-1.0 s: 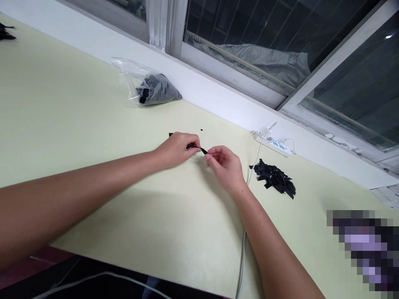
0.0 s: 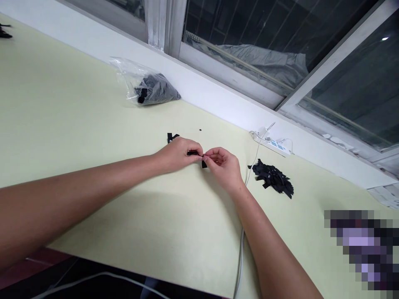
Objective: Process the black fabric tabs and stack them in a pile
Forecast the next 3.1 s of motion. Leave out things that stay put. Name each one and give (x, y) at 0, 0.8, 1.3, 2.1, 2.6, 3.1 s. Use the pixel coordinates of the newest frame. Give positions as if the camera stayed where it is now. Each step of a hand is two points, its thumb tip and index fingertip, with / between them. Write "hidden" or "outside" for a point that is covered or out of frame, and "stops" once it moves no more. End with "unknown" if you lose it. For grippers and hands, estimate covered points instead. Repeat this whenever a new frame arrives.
black fabric tab: (170, 139) (170, 139) (170, 139) (180, 140) (197, 154) (202, 160)
left hand: (201, 158)/(202, 159) (202, 158)/(200, 159) (205, 157)/(206, 156) (177, 144)/(178, 147) (199, 156)/(207, 157) (202, 156)/(207, 156)
right hand: (205, 158)/(206, 157) (202, 158)/(207, 155) (213, 154)/(216, 152) (250, 154)/(250, 150) (203, 158)/(201, 150) (202, 157)/(200, 160)

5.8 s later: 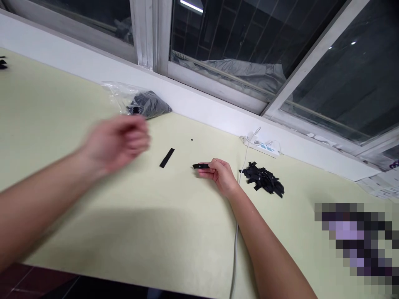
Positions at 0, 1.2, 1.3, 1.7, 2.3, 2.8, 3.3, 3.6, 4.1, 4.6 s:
black fabric tab: (202, 166) (205, 162) (203, 162) (203, 163) (204, 160) (206, 162) (211, 166) (212, 163) (212, 161) (209, 161)
left hand: (169, 132)/(169, 142) (201, 163)/(203, 168) (199, 163)/(202, 168) (198, 162)/(201, 169) (200, 159)/(202, 165) (203, 162)/(200, 166) (205, 167)/(198, 171) (196, 154)/(200, 154) (202, 154)/(208, 153) (204, 162)/(207, 163)
right hand: (208, 165)/(213, 170) (207, 161)/(213, 169) (205, 162)/(211, 170) (203, 162)/(209, 169) (206, 160)/(212, 167) (209, 160)/(214, 165) (204, 164)/(211, 161) (208, 160)/(215, 160) (212, 160)/(218, 159) (207, 162)/(212, 159)

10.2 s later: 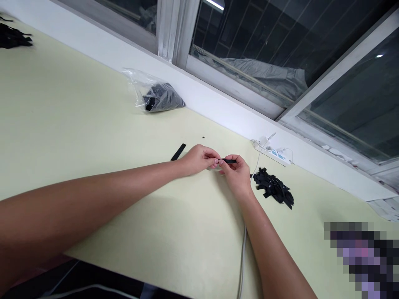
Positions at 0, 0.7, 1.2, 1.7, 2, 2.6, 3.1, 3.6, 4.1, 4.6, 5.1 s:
black fabric tab: (225, 160) (223, 160) (228, 162) (275, 179) hidden hidden hidden hidden hidden hidden hidden
black fabric tab: (178, 152) (178, 152) (178, 152) (178, 152) (178, 152) (180, 149) (205, 168) (213, 165) (208, 163) stops
left hand: (219, 162)/(221, 163) (216, 163)/(218, 161) (219, 162)/(219, 160) (219, 163)/(219, 162) (218, 162)/(218, 162) (178, 156)/(175, 154) (209, 170)/(208, 173) (210, 167)/(215, 162) (207, 163)/(212, 165) (207, 168)/(216, 170) (203, 168)/(207, 177)
right hand: (219, 160)/(225, 159) (218, 162)/(223, 158) (225, 159)/(231, 156) (274, 177)/(277, 180) (294, 178)/(294, 181) (223, 165)/(222, 169) (211, 167)/(209, 166) (215, 162)/(217, 162) (212, 166)/(209, 166) (212, 167)/(207, 167) (211, 172)/(201, 172)

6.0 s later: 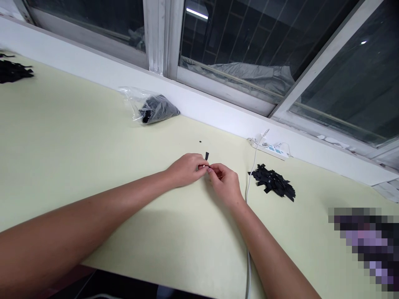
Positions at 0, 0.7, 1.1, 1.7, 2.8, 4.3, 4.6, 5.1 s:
black fabric tab: (206, 162) (209, 168) (209, 170) (210, 170) (220, 165) (209, 164) (208, 164) (205, 160)
left hand: (206, 168)/(209, 172) (207, 168)/(205, 172) (206, 169)/(203, 173) (205, 168)/(203, 172) (207, 160)/(214, 159) (205, 166)/(207, 165) (205, 163)/(209, 164) (202, 161)/(207, 163)
right hand: (209, 170)/(206, 171) (214, 168)/(214, 172) (214, 173)/(215, 176) (215, 172)/(217, 174) (219, 164)/(221, 162) (210, 167)/(212, 165) (211, 167)/(213, 164) (210, 175)/(206, 175)

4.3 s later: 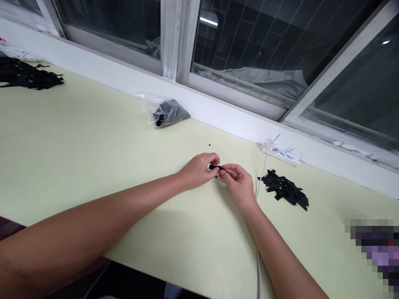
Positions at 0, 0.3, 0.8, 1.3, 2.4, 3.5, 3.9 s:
left hand: (216, 169)/(218, 168) (215, 166)/(220, 168) (213, 164)/(217, 167) (213, 164)/(217, 166) (213, 164)/(217, 167) (215, 175)/(217, 178) (216, 175)/(218, 178)
right hand: (221, 170)/(223, 168) (222, 171)/(223, 168) (220, 179)/(215, 178) (220, 179)/(218, 181) (224, 178)/(221, 176) (238, 175)/(237, 171) (234, 171)/(234, 169)

